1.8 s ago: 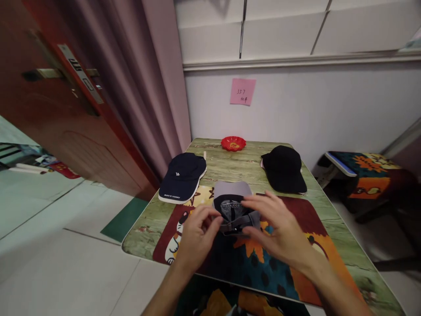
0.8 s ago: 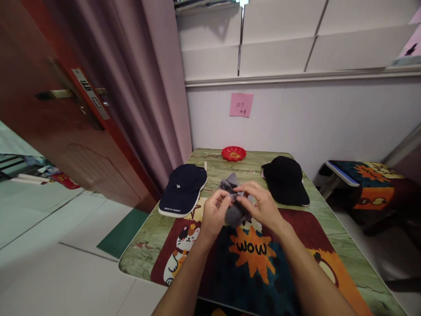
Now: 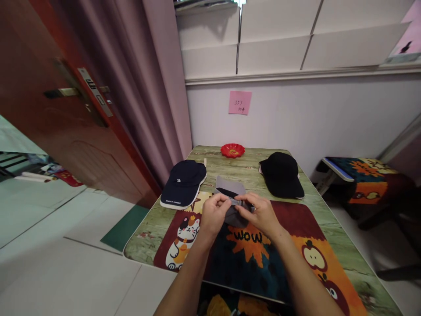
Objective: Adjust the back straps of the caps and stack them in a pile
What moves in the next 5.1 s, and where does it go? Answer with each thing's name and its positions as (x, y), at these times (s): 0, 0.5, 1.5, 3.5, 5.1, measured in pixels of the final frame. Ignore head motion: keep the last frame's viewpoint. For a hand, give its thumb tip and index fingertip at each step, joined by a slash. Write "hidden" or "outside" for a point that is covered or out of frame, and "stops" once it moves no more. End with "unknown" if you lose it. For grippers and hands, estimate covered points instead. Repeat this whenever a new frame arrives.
gray cap with white lettering: (232, 200) (234, 202) (233, 190) hidden (282, 170)
left hand: (232, 200)/(230, 206) (232, 202)/(232, 200) (221, 172)/(219, 174) (237, 198)/(237, 205) (180, 163)/(180, 165)
right hand: (238, 206)/(235, 201) (240, 207)/(236, 200) (251, 184)/(249, 184) unknown

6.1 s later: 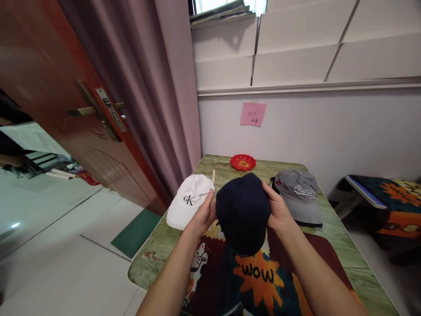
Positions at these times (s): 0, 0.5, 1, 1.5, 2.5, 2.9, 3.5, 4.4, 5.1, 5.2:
navy blue cap: (243, 212) (243, 198) (244, 216) (248, 220) (244, 216) (245, 217) (246, 217) (248, 221) stops
left hand: (215, 189)/(226, 197) (231, 192)/(229, 185) (235, 200)/(236, 195) (242, 202)/(244, 197) (238, 198)/(236, 192) (241, 200)/(240, 193) (242, 201)/(243, 194) (241, 205)/(247, 201) stops
right hand: (261, 181)/(248, 188) (265, 191)/(263, 186) (259, 194)/(258, 196) (248, 196)/(248, 200) (261, 188)/(256, 193) (256, 196)/(254, 200) (250, 198)/(250, 204) (249, 200)/(248, 206) stops

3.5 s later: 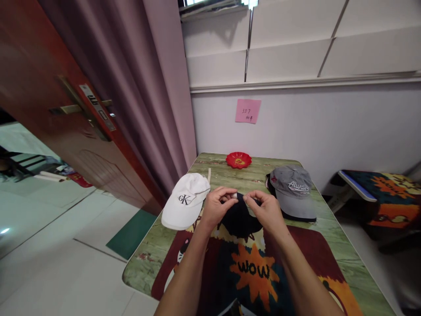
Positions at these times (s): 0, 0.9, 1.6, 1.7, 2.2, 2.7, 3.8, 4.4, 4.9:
navy blue cap: (240, 217) (243, 221) (243, 221) (242, 222) (242, 222) (236, 221) (234, 234) stops
left hand: (237, 200)/(237, 193) (236, 204)/(242, 200) (235, 206)/(240, 203) (235, 206)/(240, 202) (235, 206)/(239, 202) (234, 204)/(235, 194) (231, 213)/(231, 214) stops
right hand: (245, 197)/(245, 203) (244, 199)/(243, 205) (242, 201)/(243, 205) (242, 201)/(242, 203) (244, 200)/(243, 203) (245, 201)/(244, 204) (244, 210)/(243, 212) (239, 214)/(241, 219) (246, 209)/(242, 213)

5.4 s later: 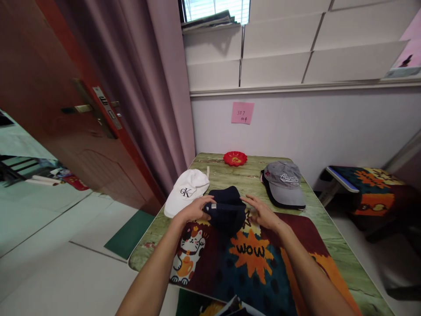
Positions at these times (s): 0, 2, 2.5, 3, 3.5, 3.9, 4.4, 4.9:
navy blue cap: (225, 209) hidden (281, 178) stops
white CK logo cap: (186, 191) (186, 191) (186, 191) (189, 191) (226, 191) (244, 210) (246, 213) (246, 223)
left hand: (211, 219)/(218, 203) (236, 211)/(235, 214) (233, 211)/(232, 211) (188, 176)/(187, 178) (213, 185)/(211, 189) (223, 181)/(231, 191) (235, 200)/(233, 198) (241, 215)/(241, 213)

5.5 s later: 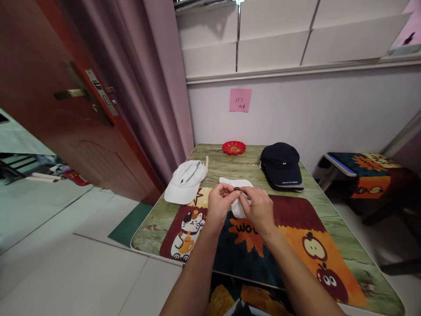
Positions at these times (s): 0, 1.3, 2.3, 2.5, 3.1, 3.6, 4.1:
left hand: (241, 193)/(233, 192) (237, 191)/(236, 189) (240, 193)/(238, 192) (241, 194)/(239, 193) (241, 193)/(237, 182) (236, 197)/(236, 195) (216, 200)/(225, 187)
right hand: (241, 193)/(238, 192) (244, 195)/(243, 201) (250, 194)/(249, 198) (250, 193)/(249, 198) (243, 195)/(244, 198) (261, 190)/(253, 191) (262, 203)/(253, 191)

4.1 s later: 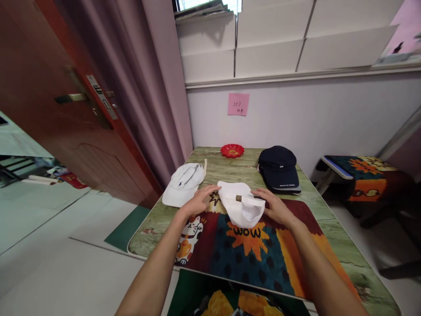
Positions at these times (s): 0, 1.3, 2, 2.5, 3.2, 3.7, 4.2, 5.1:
white CK logo cap: (241, 205) (247, 217) (250, 170) (281, 162) (278, 162) (277, 165) (277, 161) (272, 151)
pale gray-white cap with small logo: (184, 183) (184, 183) (184, 183) (184, 183) (184, 183) (184, 183) (186, 181) (234, 190)
left hand: (214, 204)/(223, 190) (217, 189)/(238, 188) (216, 190)/(227, 197) (229, 202)/(230, 206) (229, 204)/(230, 208) (216, 188)/(214, 186) (184, 170)/(186, 171) (207, 166)/(219, 176)
right hand: (260, 206)/(251, 194) (275, 187)/(251, 183) (268, 181)/(268, 172) (292, 171)/(295, 172) (269, 169)/(296, 158) (269, 172)/(295, 163) (269, 167)/(294, 157) (239, 162)/(234, 156)

